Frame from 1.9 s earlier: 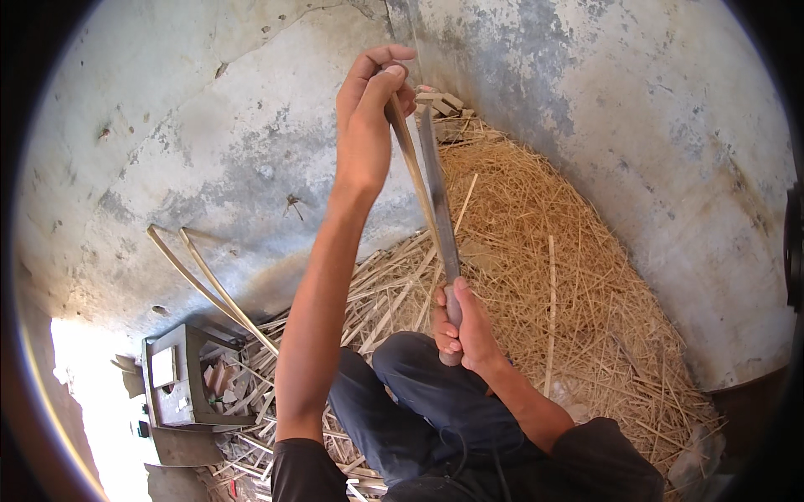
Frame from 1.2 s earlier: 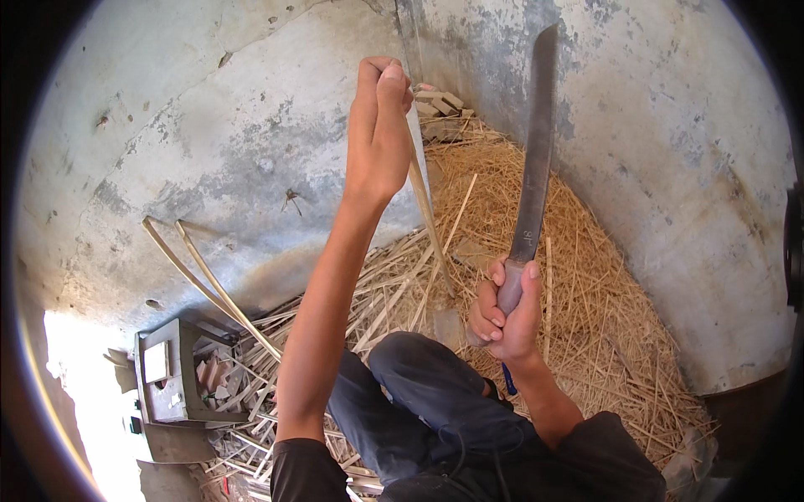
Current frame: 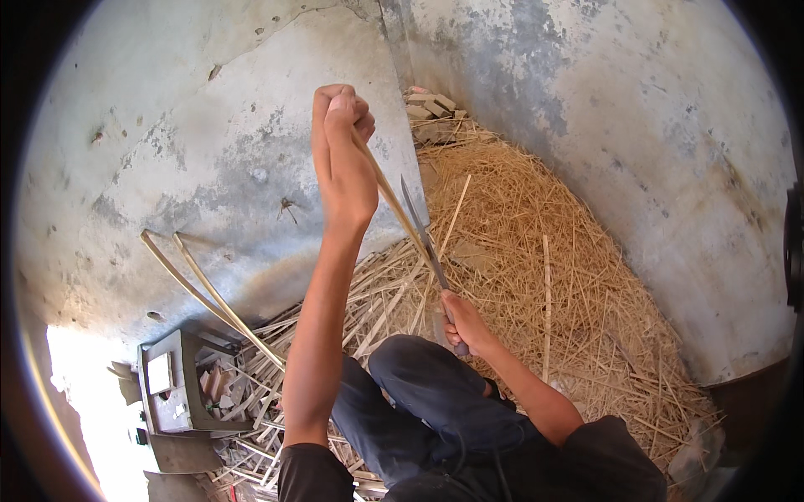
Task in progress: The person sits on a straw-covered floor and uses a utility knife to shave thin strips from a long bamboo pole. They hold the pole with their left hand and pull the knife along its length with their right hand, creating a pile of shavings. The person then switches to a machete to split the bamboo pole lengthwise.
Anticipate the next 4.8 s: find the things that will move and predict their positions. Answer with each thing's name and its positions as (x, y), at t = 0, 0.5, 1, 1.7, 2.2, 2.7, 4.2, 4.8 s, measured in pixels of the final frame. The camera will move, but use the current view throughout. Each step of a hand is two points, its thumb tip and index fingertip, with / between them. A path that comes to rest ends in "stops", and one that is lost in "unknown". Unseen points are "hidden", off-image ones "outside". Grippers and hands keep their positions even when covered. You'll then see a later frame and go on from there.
long machete with gray handle: (432, 260) (422, 244) (429, 266) (387, 248) (441, 292) (413, 261) (405, 244) (422, 267)
long split bamboo slat: (392, 201) (389, 208) (374, 207) (345, 222) (355, 215) (356, 212) (384, 228) (374, 231)
left hand: (343, 92)/(362, 100) (335, 100)/(357, 105) (311, 117)/(332, 121) (255, 144)/(269, 150) (278, 133)/(293, 138) (279, 134)/(295, 112) (314, 124)/(333, 151) (293, 132)/(310, 167)
right hand: (445, 290)/(443, 310) (433, 287)/(433, 310) (440, 296)/(441, 318) (399, 285)/(409, 305) (448, 317)/(451, 337) (422, 316)/(426, 319) (423, 306)/(415, 329) (431, 301)/(432, 324)

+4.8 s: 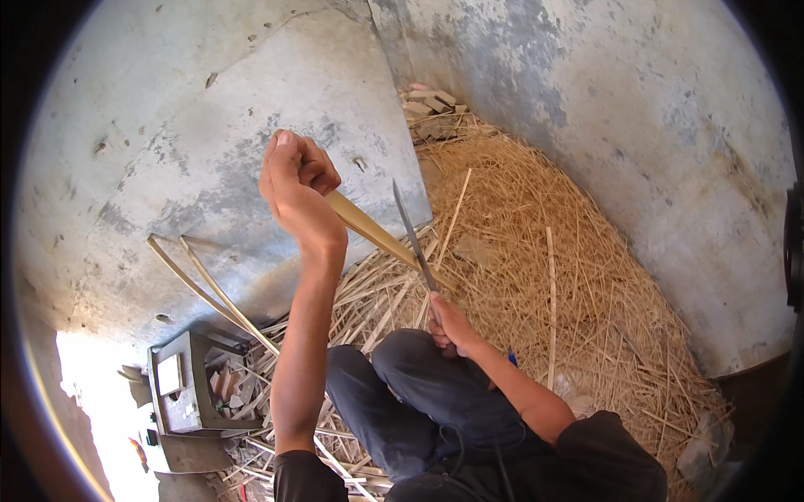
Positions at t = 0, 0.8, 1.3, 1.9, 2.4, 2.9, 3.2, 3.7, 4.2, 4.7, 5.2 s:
long machete with gray handle: (422, 262) (400, 235) (416, 250) (426, 274) (427, 263) (373, 224) (423, 272) (399, 239) (409, 249) (442, 292) (391, 234)
long split bamboo slat: (364, 226) (366, 220) (367, 221) (360, 232) (364, 232) (355, 231) (344, 234) (358, 233) stops
left hand: (283, 136)/(301, 167) (295, 128)/(306, 161) (295, 128)/(305, 160) (282, 141)/(290, 173) (296, 145)/(304, 177) (290, 148)/(298, 179) (274, 155)/(282, 184) (289, 151)/(294, 183) (292, 149)/(300, 180) (275, 150)/(282, 177) (288, 148)/(297, 180)
right hand: (432, 296)/(433, 318) (411, 292)/(419, 305) (426, 307)/(434, 313) (434, 316)/(439, 320) (434, 312)/(440, 315) (400, 292)/(411, 297) (430, 312)/(435, 314) (413, 301)/(421, 303) (425, 308)/(433, 311) (451, 328)/(454, 328) (416, 299)/(419, 294)

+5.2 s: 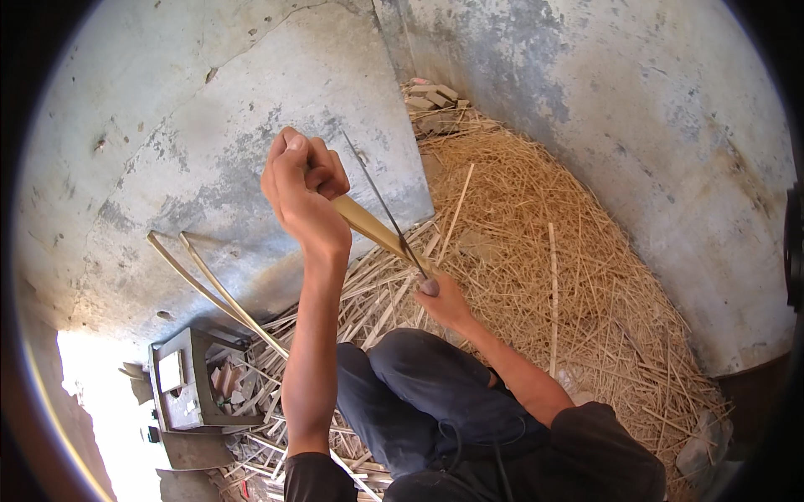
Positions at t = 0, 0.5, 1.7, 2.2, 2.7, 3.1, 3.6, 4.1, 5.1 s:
long machete with gray handle: (396, 227) (449, 280) (454, 294) (433, 255) (412, 244) (434, 263) (456, 281) (414, 251) (355, 256)
long split bamboo slat: (364, 222) (349, 240) (358, 261) (378, 248) (373, 261) (370, 256) (374, 259) (365, 278) (353, 314)
left hand: (294, 138)/(302, 171) (270, 164)/(275, 194) (402, 241)/(390, 269) (412, 231)/(418, 248) (400, 251)/(398, 275) (386, 232)/(388, 267) (400, 240)/(398, 272) (378, 258)/(379, 288) (170, 405)/(218, 410)
right hand: (420, 293)/(423, 289) (450, 325)/(455, 327) (456, 327)/(463, 329) (440, 319)/(453, 320) (435, 313)/(448, 313) (445, 315)/(451, 317) (462, 321)/(468, 322) (439, 317)/(446, 318) (440, 300)/(439, 293)

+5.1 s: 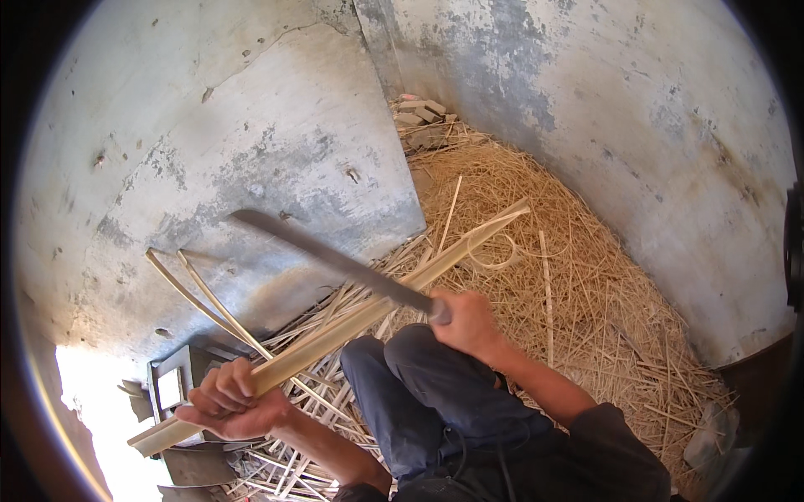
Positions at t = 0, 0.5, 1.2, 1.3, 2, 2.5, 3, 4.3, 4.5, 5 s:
long machete with gray handle: (352, 269) (379, 281) (365, 314) (463, 251) (398, 279) (465, 277) (479, 267) (565, 265) (477, 265) (443, 277)
long split bamboo slat: (352, 323) (355, 331) (348, 339) (336, 342) (333, 347) (329, 351) (319, 370) (314, 334) (328, 310) (368, 254)
left hand: (174, 411)/(222, 417) (200, 394)/(241, 402) (189, 408)/(229, 417) (161, 432)/(197, 441) (172, 431)/(209, 439) (177, 424)/(210, 434) (170, 431)/(199, 443) (168, 407)/(194, 420) (217, 317)/(246, 321) (337, 253)/(367, 249)
right hand: (435, 309)/(434, 301) (445, 321)/(446, 312) (439, 336)/(439, 323) (493, 297)/(494, 291) (453, 316)/(457, 307) (483, 312)/(481, 305) (513, 299)/(519, 301) (548, 300)/(550, 308) (476, 318)/(483, 326) (453, 335)/(460, 343)

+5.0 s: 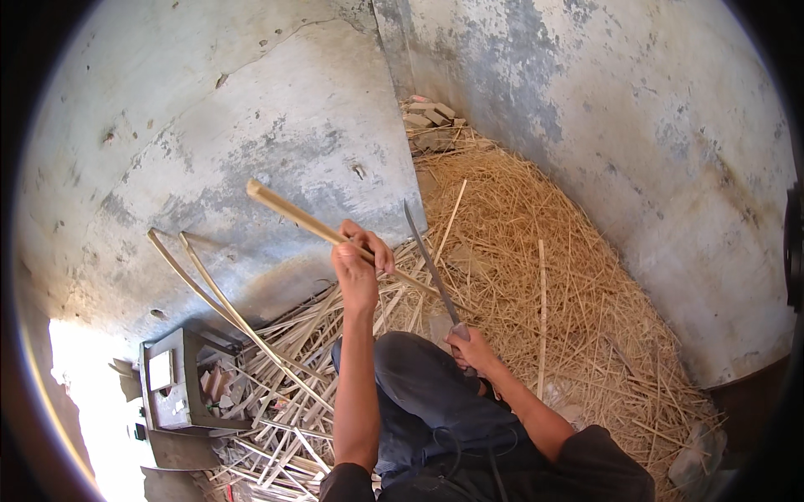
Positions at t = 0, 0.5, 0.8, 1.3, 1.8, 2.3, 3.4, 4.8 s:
long machete with gray handle: (437, 279) (435, 291) (458, 314) (437, 278) (479, 283) (468, 287) (485, 278) (534, 255)
long split bamboo slat: (364, 251) (371, 253) (376, 260) (382, 252) (397, 227) (401, 221) (402, 228) (393, 230)
left hand: (334, 248)/(364, 246) (336, 244)/(369, 250) (353, 262)/(382, 263) (375, 260)/(395, 263) (407, 196)/(413, 196) (385, 181)/(393, 201) (402, 173)/(395, 203) (380, 174)/(378, 203)
right hand: (444, 337)/(451, 346) (446, 334)/(454, 341) (460, 338)/(466, 343) (454, 341)/(459, 346) (476, 328)/(481, 335) (490, 311)/(480, 340) (500, 306)/(493, 336) (529, 302)/(507, 328)

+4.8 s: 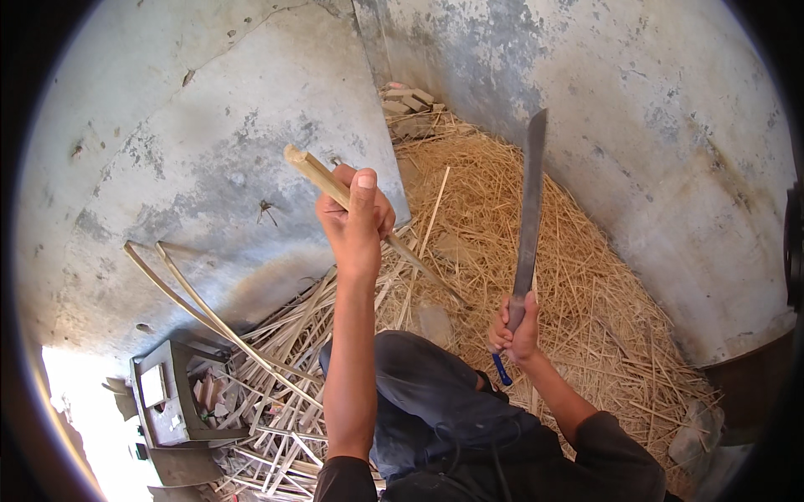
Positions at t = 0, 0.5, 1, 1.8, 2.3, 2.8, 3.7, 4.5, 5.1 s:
long machete with gray handle: (528, 245) (498, 229) (469, 235) (447, 280) (448, 291) (450, 293) (454, 312) (426, 297) (441, 309)
long split bamboo slat: (381, 230) (395, 228) (384, 231) (384, 236) (360, 254) (382, 257) (372, 303) (364, 323) (337, 345)
left hand: (364, 168)/(363, 200) (386, 155)/(388, 186) (366, 162)/(370, 195) (366, 182)/(368, 208) (277, 228)/(241, 217) (410, 273)/(406, 255) (399, 315)/(398, 303) (398, 331)/(388, 318) (383, 351)/(352, 349)
right hand: (525, 293)/(503, 321) (502, 285)/(485, 317) (488, 287)/(477, 319) (459, 305)/(464, 328) (458, 313)/(461, 332) (463, 315)/(465, 332) (453, 334)/(459, 332) (450, 341)/(453, 339) (460, 343)/(464, 341)

